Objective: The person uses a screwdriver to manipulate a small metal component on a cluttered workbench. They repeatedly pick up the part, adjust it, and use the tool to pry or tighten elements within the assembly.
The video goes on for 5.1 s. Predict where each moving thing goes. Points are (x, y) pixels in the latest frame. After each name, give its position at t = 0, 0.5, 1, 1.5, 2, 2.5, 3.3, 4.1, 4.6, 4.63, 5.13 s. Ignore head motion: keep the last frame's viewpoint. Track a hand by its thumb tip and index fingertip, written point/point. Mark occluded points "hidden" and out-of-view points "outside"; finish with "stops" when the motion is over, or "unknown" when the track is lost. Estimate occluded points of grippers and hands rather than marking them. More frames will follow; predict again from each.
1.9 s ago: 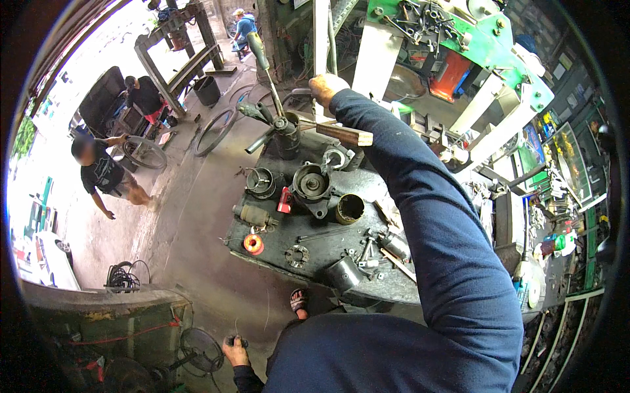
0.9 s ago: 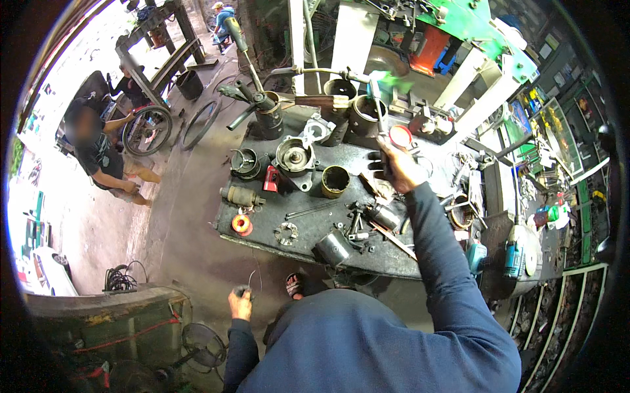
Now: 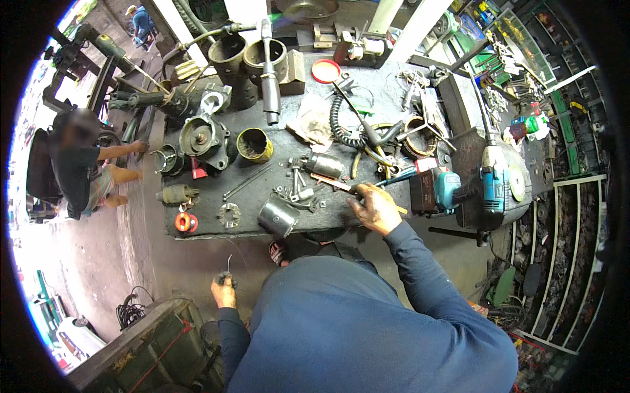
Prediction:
cylindrical metal motor housing: (279, 216) (279, 216) (279, 216) (279, 216) (278, 213) (261, 190) (263, 192) (255, 192) (259, 196) stops
ring-shaped brush holder plate: (229, 215) (229, 215) (229, 215) (229, 215) (229, 215) (229, 215) (229, 212) (227, 213) (240, 211) (240, 211) (243, 205)
thin length of solder wire: (229, 262) (234, 264) (235, 272) (250, 218) hidden hidden hidden (217, 208) (215, 219) (214, 220) (212, 232)
left hand: (229, 275)/(227, 273) (234, 278)/(232, 276) (237, 286)/(236, 286) (270, 226)/(261, 223) (279, 206)/(257, 208) (260, 184)/(239, 184) (249, 207)/(237, 205) (232, 217)/(212, 212) (248, 218)/(233, 215) (249, 217)/(233, 214) (254, 212)/(230, 206)
right hand: (348, 198)/(354, 188) (313, 147)/(309, 126) (319, 122)/(321, 116) (351, 194)/(355, 178) (351, 216)/(351, 204) (349, 219)/(350, 210) (333, 220)/(334, 208) (260, 205)/(247, 184) (326, 208)/(322, 188) (330, 210)/(327, 190) (325, 210)/(322, 193)

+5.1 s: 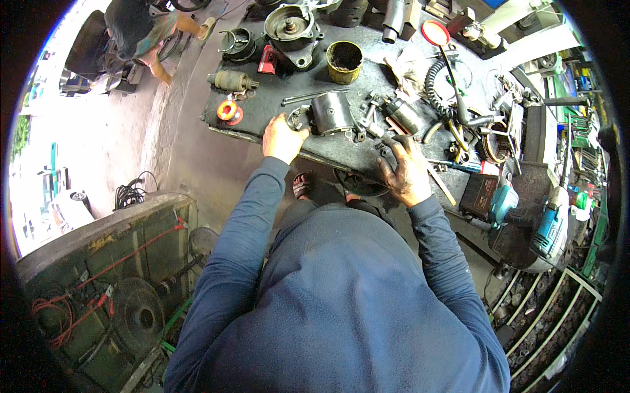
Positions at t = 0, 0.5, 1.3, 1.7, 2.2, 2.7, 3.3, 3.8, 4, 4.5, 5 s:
orange solder spool: (229, 112) (229, 112) (229, 112) (229, 112) (229, 112) (231, 112) (205, 121) (216, 116) (224, 105) stops
thin length of solder wire: (253, 134) (245, 146) (221, 183) (280, 130) (279, 107) (238, 110) (193, 117) (198, 109) (205, 95) (249, 120) (309, 158)
small carbon brush with lead: hidden hidden (265, 93) hidden hidden hidden (238, 100) (275, 119) (293, 128) (319, 142) (330, 176)
left hand: (306, 132)/(282, 116) (255, 157)/(252, 150) (231, 195)/(232, 191) (294, 136)/(292, 135) (288, 120)/(273, 107) (249, 122)/(207, 110) (220, 126)/(208, 121) (230, 123)/(215, 120) (237, 114)/(213, 98) (315, 151)/(316, 141) (323, 170)/(325, 170)
right hand: (383, 161)/(389, 142) (362, 163)/(363, 142) (266, 102)/(275, 98) (306, 140)/(312, 132) (365, 197)/(367, 192) (345, 188)/(345, 179) (252, 113)/(246, 102) (261, 104)/(260, 96) (292, 103)/(292, 102) (326, 139)/(319, 143) (333, 187)/(335, 178)

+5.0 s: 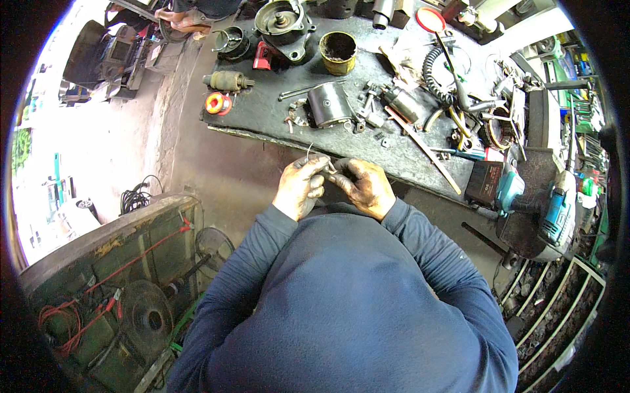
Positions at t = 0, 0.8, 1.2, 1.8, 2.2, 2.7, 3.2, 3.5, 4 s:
thin length of solder wire: (309, 150) (310, 146) (315, 141) (315, 138) (294, 155) (327, 153) (333, 149) stops
small carbon brush with lead: (331, 168) (331, 167) (332, 165) (334, 150) (334, 138) stops
left hand: (324, 162)/(326, 162) (321, 157)/(325, 158) (330, 157)/(333, 155) (330, 146)/(330, 151) (303, 161)/(307, 163) (326, 159)/(322, 138) (332, 160)/(329, 133) stops
right hand: (334, 179)/(337, 170) (338, 175)/(339, 165) (339, 172)/(339, 164) (345, 168)/(339, 152) (339, 146)/(341, 137) stops

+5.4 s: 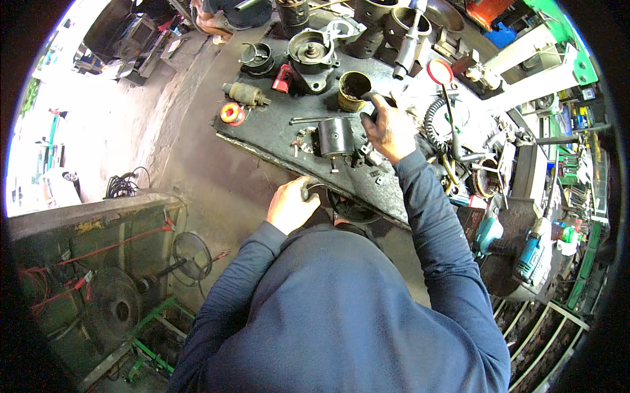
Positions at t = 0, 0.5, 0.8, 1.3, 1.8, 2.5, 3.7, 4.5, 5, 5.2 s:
thin length of solder wire: (317, 186) (321, 185) (326, 185) (336, 187) hidden hidden hidden hidden hidden hidden
left hand: (317, 198)/(312, 182) (322, 198)/(317, 181) (325, 197)/(320, 182) (328, 194)/(333, 168) stops
right hand: (365, 117)/(368, 96) (372, 116)/(368, 97) (372, 116)/(369, 96) (359, 178)/(353, 157) (346, 182)/(346, 158) (344, 182)/(350, 160) (354, 181)/(350, 162) (348, 185)/(347, 162) (364, 148)/(374, 116) (353, 129)/(367, 97)

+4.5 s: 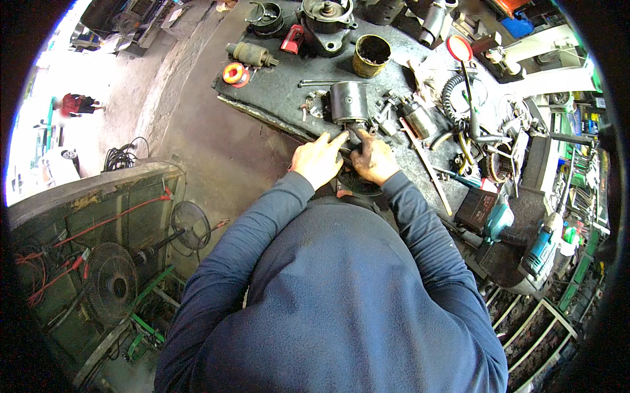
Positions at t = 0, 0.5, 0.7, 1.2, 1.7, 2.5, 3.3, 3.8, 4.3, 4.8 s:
thin length of solder wire: hidden hidden hidden hidden (332, 157) (279, 145) (223, 169) (226, 154) (228, 155) (272, 127)
left hand: (338, 160)/(345, 133) (338, 163)/(344, 133) (338, 161)/(340, 131) (293, 157)/(297, 155) (318, 168)/(320, 166) (254, 168)/(254, 166) (219, 190)/(221, 190) (215, 171)/(216, 174) (214, 178)/(214, 178) (255, 137)/(254, 134)
right hand: (357, 154)/(357, 129) (378, 115)/(391, 83) (366, 94)/(384, 62) (356, 154)/(356, 142) (363, 140)/(358, 146) outside outside outside outside (449, 8)/(435, 18)

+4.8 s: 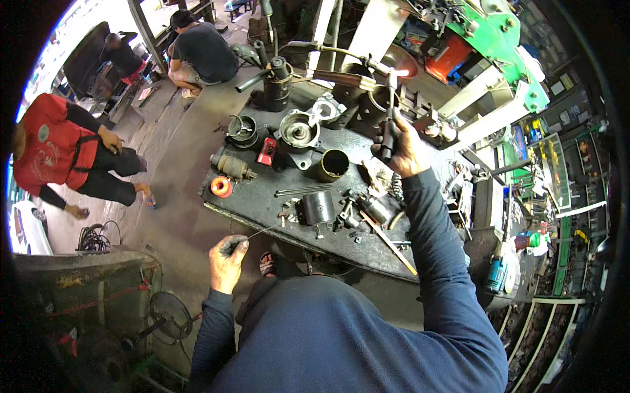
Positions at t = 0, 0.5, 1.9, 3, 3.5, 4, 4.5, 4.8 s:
heavy soldering iron: (391, 118) (424, 183) (361, 229) stops
thin length of solder wire: (259, 233) (287, 231) (304, 231) (298, 234) (326, 231) stops
left hand: (246, 243)/(244, 240) (272, 248)/(270, 248) (296, 245)/(292, 248) (304, 253)/(299, 254) (327, 239)/(314, 228) (325, 239)/(313, 229) (325, 241)/(313, 231) (322, 243)/(308, 233)
right hand: (395, 109)/(383, 120) (415, 230)/(411, 222) (387, 246)/(394, 233) stops

